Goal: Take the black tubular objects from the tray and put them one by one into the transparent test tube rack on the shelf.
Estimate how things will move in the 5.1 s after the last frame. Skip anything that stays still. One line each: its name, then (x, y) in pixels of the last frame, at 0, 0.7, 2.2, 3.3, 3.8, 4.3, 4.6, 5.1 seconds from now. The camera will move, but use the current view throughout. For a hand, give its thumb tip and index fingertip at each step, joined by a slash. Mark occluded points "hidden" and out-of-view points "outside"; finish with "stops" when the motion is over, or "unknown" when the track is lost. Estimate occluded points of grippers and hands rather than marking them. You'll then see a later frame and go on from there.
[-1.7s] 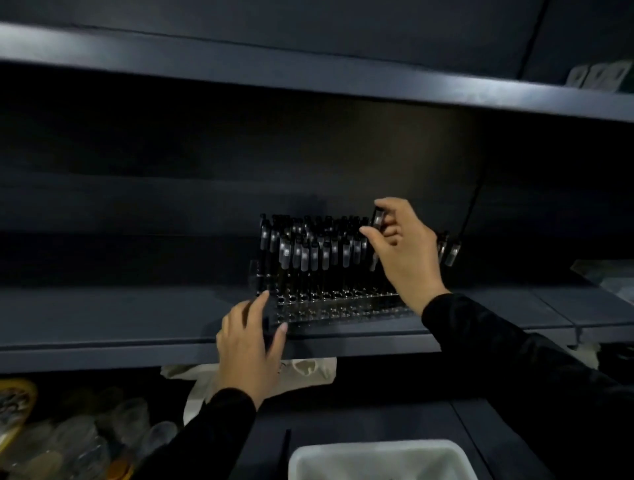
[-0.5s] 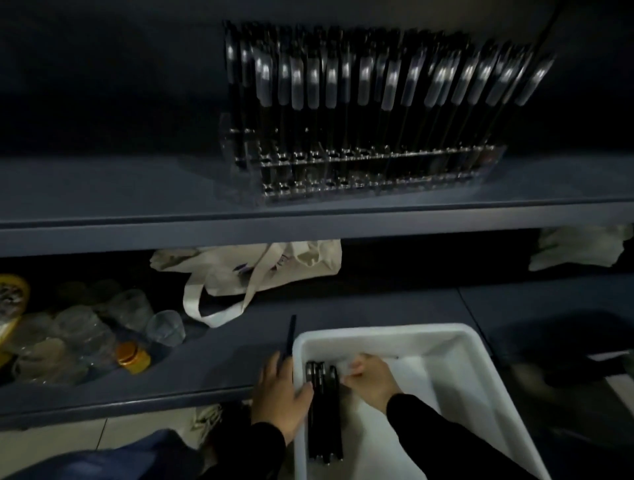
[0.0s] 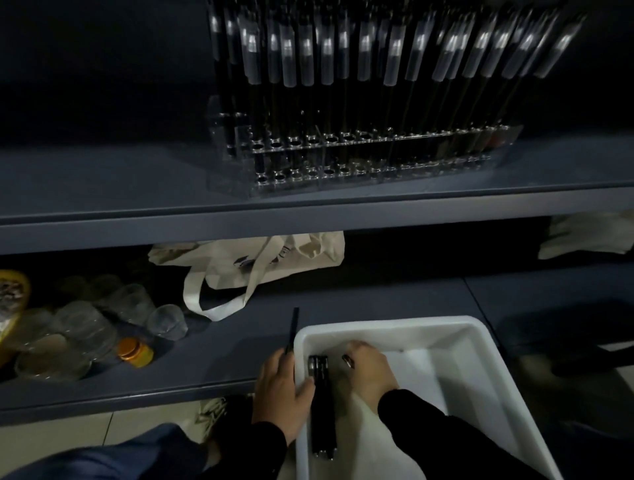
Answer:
black pen with clear cap: (353, 368) outside (375, 87) stops
black pen with clear cap: hidden hidden (333, 404) (378, 417) (403, 430) (403, 397) (422, 203) outside
left hand: (311, 368)/(294, 344) (270, 178)/(237, 129) (310, 365)/(291, 324) (307, 317)/(291, 274) (307, 330)/(295, 289) (304, 314)/(292, 271) (257, 213)/(223, 172) (274, 170)/(248, 122)
right hand: (351, 361)/(341, 357) outside (330, 384)/(334, 374) (358, 369)/(357, 353) (390, 381)/(410, 371) (393, 366)/(400, 358) (409, 185)/(434, 145) outside

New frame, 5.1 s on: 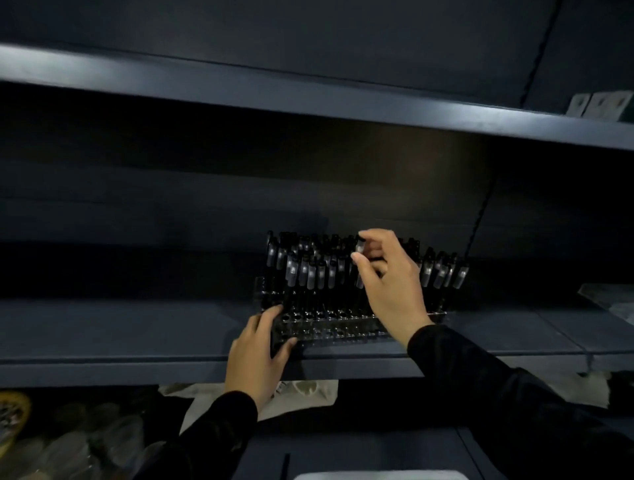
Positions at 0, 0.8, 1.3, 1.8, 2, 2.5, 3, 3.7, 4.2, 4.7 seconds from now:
black pen with clear cap: (360, 265) (346, 294) stops
black pen with clear cap: outside outside outside outside (388, 347) (347, 268) (336, 294) stops
black pen with clear cap: hidden hidden hidden hidden hidden hidden hidden outside outside (350, 266)
left hand: (293, 333)/(280, 300) (289, 373)/(274, 334) outside/(295, 478) (302, 478)/(290, 427) (292, 392)/(277, 356) (299, 330)/(279, 296) (290, 377)/(276, 339) outside outside/(282, 462) (282, 330)/(265, 299)
right hand: (352, 253)/(355, 234) (363, 317)/(357, 291) outside (366, 470)/(356, 432) (380, 344)/(382, 308) (342, 266)/(345, 229) (355, 323)/(351, 296) outside outside (344, 273)/(346, 216)

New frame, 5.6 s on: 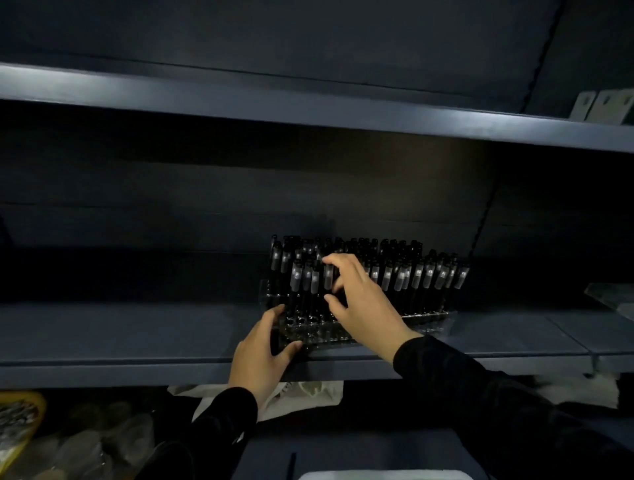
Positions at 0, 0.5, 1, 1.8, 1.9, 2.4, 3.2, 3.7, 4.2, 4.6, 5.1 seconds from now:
black pen with clear cap: hidden hidden outside outside outside (341, 460) (334, 277) (322, 268) (319, 282) stops
left hand: (301, 338)/(283, 301) (294, 409)/(281, 360) outside/(294, 463) unknown
right hand: (325, 292)/(318, 257) (347, 346)/(335, 317) outside outside outside unknown

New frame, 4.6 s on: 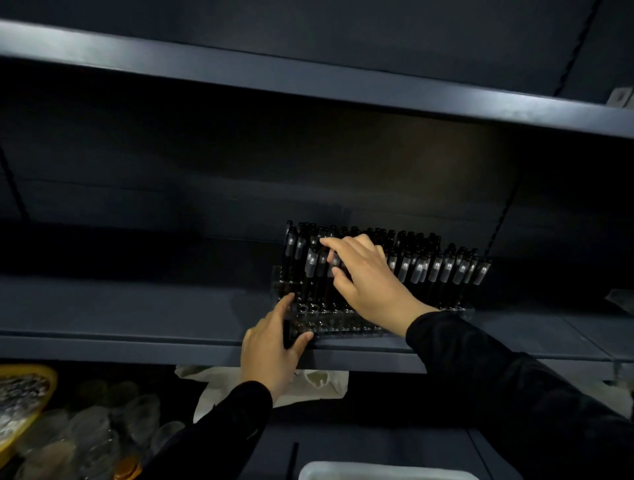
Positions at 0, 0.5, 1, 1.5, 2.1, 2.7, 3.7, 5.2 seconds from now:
black pen with clear cap: (331, 272) (333, 271) (329, 275) (331, 288) (331, 288) (331, 288) (331, 288) hidden
black pen with clear cap: outside outside outside outside outside outside (367, 313) (304, 260)
left hand: (310, 327)/(287, 287) (311, 326)/(287, 287) (312, 326)/(289, 286) outside/(297, 451) outside (299, 427)/(299, 411) (304, 327)/(292, 288) (306, 330)/(297, 294)
right hand: (331, 264)/(317, 237) (331, 259)/(320, 228) (327, 270)/(319, 231) (370, 459)/(360, 444) outside (362, 470)/(356, 459) (370, 292)/(373, 280) (303, 271)/(303, 261)

